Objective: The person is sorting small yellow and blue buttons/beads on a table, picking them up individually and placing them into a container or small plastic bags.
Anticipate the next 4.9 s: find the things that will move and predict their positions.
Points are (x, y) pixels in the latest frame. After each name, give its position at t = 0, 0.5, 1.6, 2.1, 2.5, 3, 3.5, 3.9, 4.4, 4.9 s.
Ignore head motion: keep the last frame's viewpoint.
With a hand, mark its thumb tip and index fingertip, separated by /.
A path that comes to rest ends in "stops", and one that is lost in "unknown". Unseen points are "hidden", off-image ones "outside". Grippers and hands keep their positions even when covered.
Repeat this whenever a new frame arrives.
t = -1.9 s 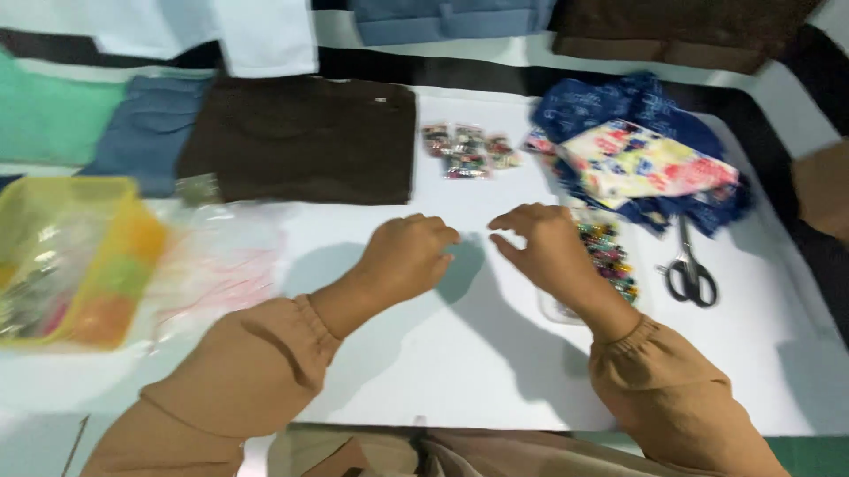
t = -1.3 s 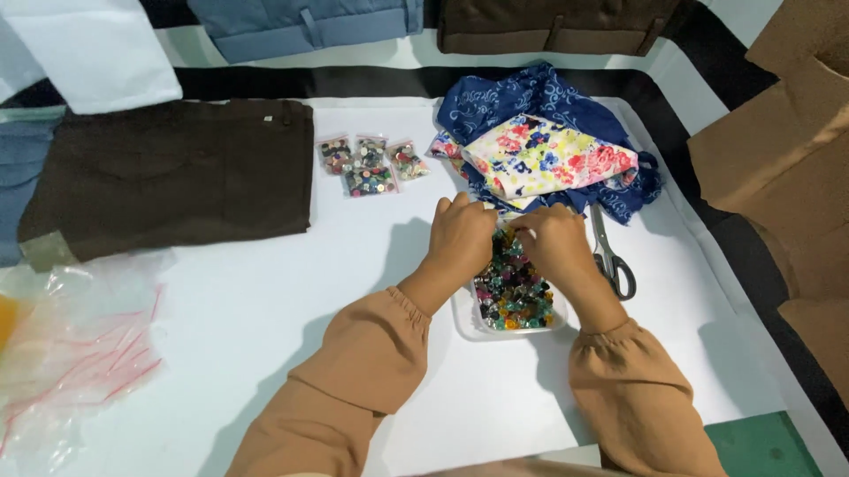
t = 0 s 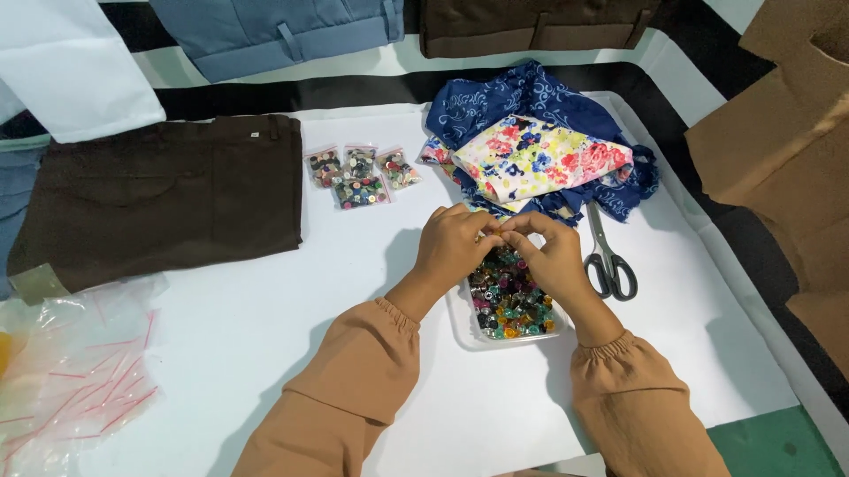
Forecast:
left hand: (497, 239)/(496, 229) (474, 244)/(473, 238) (479, 244)/(475, 241) (482, 249)/(480, 247) (477, 253)/(482, 246) (372, 275)/(371, 269) (333, 287)/(333, 284) (328, 268)/(330, 264) (327, 283)/(328, 266) (319, 276)/(321, 261)
right hand: (506, 233)/(501, 226) (496, 249)/(488, 242) (493, 260)/(491, 254) (494, 279)/(489, 269) (493, 281)/(488, 270) (499, 288)/(492, 273) (400, 283)/(389, 265) (339, 269)/(338, 264) (343, 263)/(338, 262) (355, 273)/(347, 260)

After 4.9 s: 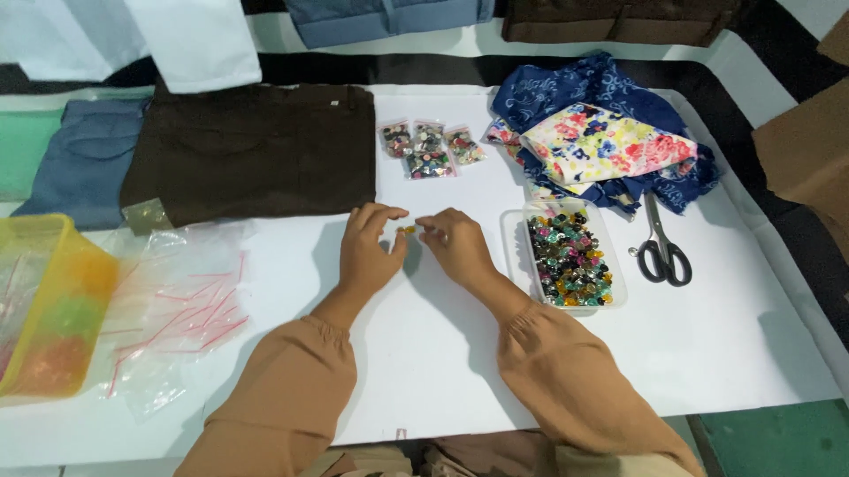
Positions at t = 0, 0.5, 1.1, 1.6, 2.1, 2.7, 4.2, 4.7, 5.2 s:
left hand: (399, 232)/(404, 217) (571, 283)/(570, 281) (551, 276)/(555, 272) (572, 267)/(568, 264) (397, 246)/(395, 247) (391, 251)/(385, 243) (556, 273)/(569, 249) (563, 268)/(565, 259) (553, 270)/(551, 261)
right hand: (428, 234)/(421, 221) (587, 284)/(579, 272) (575, 293)/(574, 284) (575, 281)/(577, 272) (429, 243)/(430, 238) (411, 242)/(418, 241) (612, 278)/(607, 268) (611, 281)/(609, 274) (608, 280)/(611, 274)

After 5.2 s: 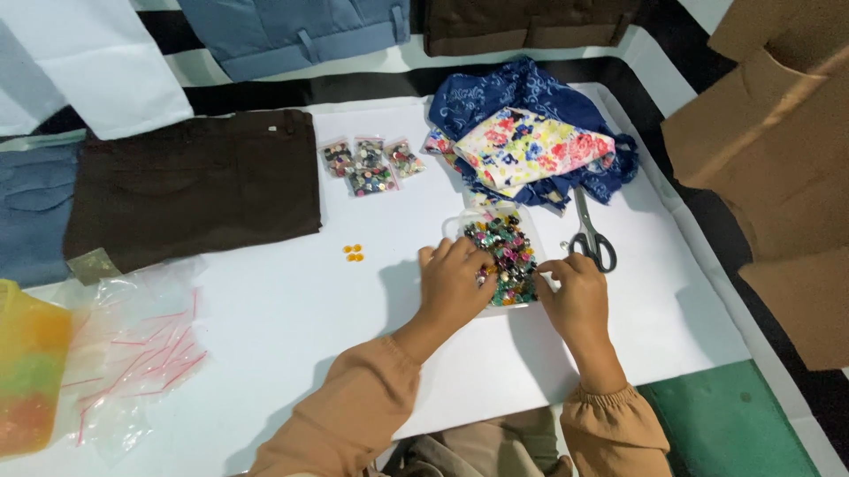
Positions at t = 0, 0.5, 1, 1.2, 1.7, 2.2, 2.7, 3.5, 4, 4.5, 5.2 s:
yellow button: hidden hidden hidden hidden hidden hidden hidden (446, 282) (343, 273) (348, 278) (350, 279)
left hand: (489, 274)/(487, 266) (351, 285)/(347, 282) (347, 277)/(340, 266) (346, 279)/(342, 267) (398, 297)/(402, 289) (506, 292)/(504, 292) (502, 290)/(509, 282) (441, 290)/(441, 279) (335, 284)/(329, 277) (336, 286)/(334, 280) (108, 343)/(112, 312)
right hand: (541, 277)/(542, 272) (387, 271)/(384, 266) (361, 274)/(364, 269) (360, 274)/(364, 267) (436, 274)/(433, 260) (544, 295)/(540, 290) (539, 293)/(539, 291) (513, 274)/(517, 262) (367, 270)/(370, 264) (356, 280)/(360, 275) (227, 306)/(220, 297)

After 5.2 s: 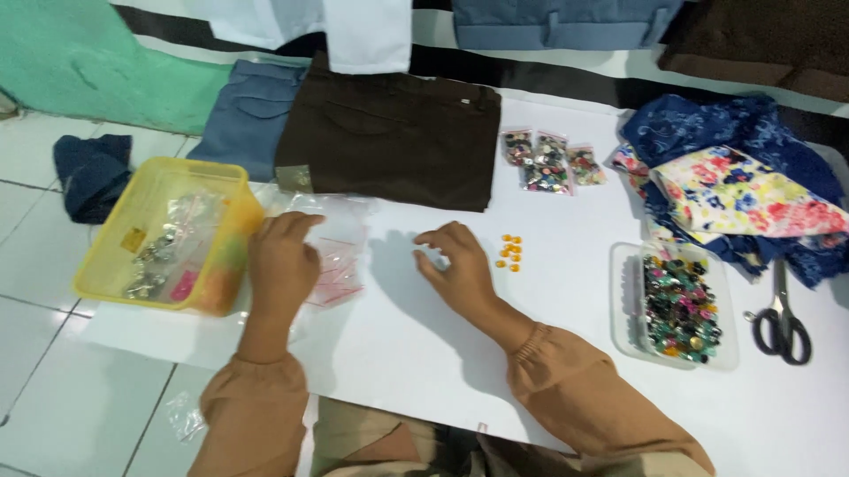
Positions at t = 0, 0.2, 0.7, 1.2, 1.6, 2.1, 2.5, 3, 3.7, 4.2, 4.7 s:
small clear zip bag: hidden hidden (290, 241) (400, 223) (526, 228) (516, 231) (523, 233) (508, 234) (483, 225) (476, 221) (484, 228)
left hand: (307, 247)/(321, 222) (277, 257)/(293, 219) (281, 246)/(285, 242) (399, 214)/(399, 209) (526, 211)/(527, 208) (506, 219)/(504, 225) (518, 249)/(535, 215) (513, 241)/(515, 209) (504, 239)/(493, 202) (499, 232)/(484, 195) (504, 242)/(494, 203)
right hand: (418, 251)/(417, 242) (338, 248)/(330, 235) (297, 241)/(285, 228) (409, 208)/(403, 201) (539, 215)/(537, 203) (526, 222)/(525, 216) (528, 235)/(523, 222) (524, 231)/(525, 225) (517, 263)/(511, 253) (513, 265)/(507, 256) (518, 247)/(515, 235)

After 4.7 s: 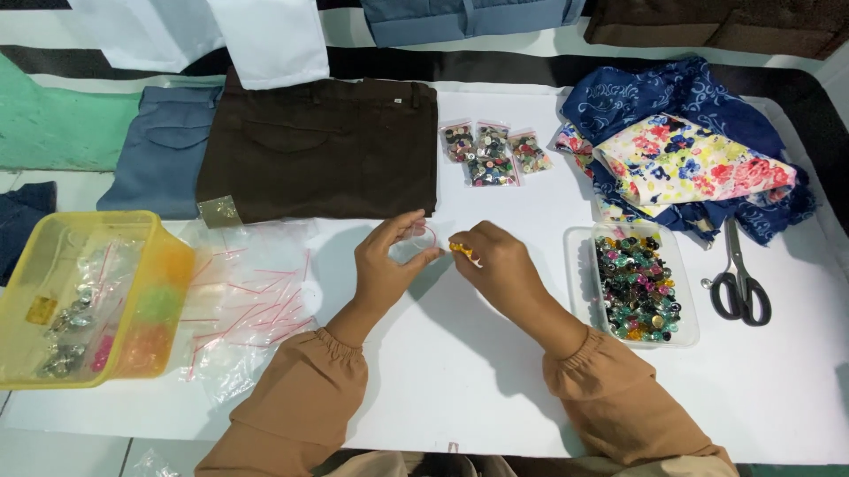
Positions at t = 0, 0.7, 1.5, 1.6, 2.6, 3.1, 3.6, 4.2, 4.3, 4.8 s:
small clear zip bag: (418, 240) (426, 251) (418, 248) (417, 248) (432, 253) (428, 255) (427, 252) (431, 252) (431, 252) (424, 251)
yellow button: hidden hidden hidden hidden hidden (469, 249) (470, 247) (453, 239) hidden hidden
left hand: (442, 250)/(423, 212) (449, 259)/(436, 225) (443, 253)/(428, 223) (443, 252)/(428, 222) (453, 259)/(442, 229) (453, 262)/(443, 229) (452, 261)/(439, 227) (457, 263)/(441, 228) (458, 263)/(442, 229) (450, 254)/(436, 228)
right hand: (458, 252)/(453, 240) (473, 260)/(468, 254) (465, 261)/(461, 252) (462, 262)/(459, 252) (453, 246)/(448, 234) (480, 253)/(476, 245) (475, 253)/(468, 243) (452, 246)/(451, 228) (452, 241)/(452, 222) (473, 243)/(466, 229)

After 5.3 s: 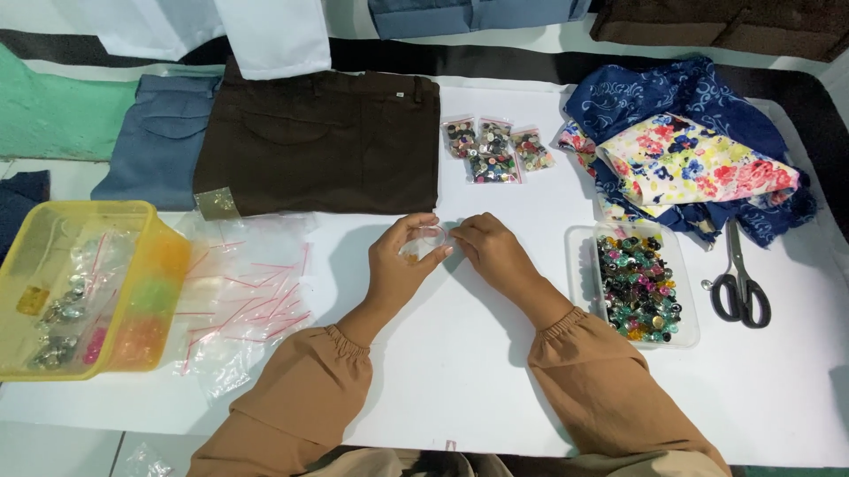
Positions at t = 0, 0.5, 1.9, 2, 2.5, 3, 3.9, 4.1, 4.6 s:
small clear zip bag: (423, 242) (428, 242) (415, 294) (396, 306) (173, 338) (131, 248) hidden hidden hidden
left hand: (455, 251)/(435, 218) (455, 253)/(437, 218) (436, 310)/(426, 282) (406, 307)/(396, 285) (128, 319)/(134, 315) (63, 254)/(33, 243) (123, 246)/(100, 215) (295, 238)/(292, 217) (572, 293)/(580, 275)
right hand: (462, 237)/(453, 231) (465, 225)/(461, 216) (418, 274)/(416, 257) (400, 287)/(393, 259) (188, 335)/(158, 261) (115, 222)/(108, 225) (202, 253)/(201, 247) (329, 280)/(324, 274) (628, 284)/(619, 274)

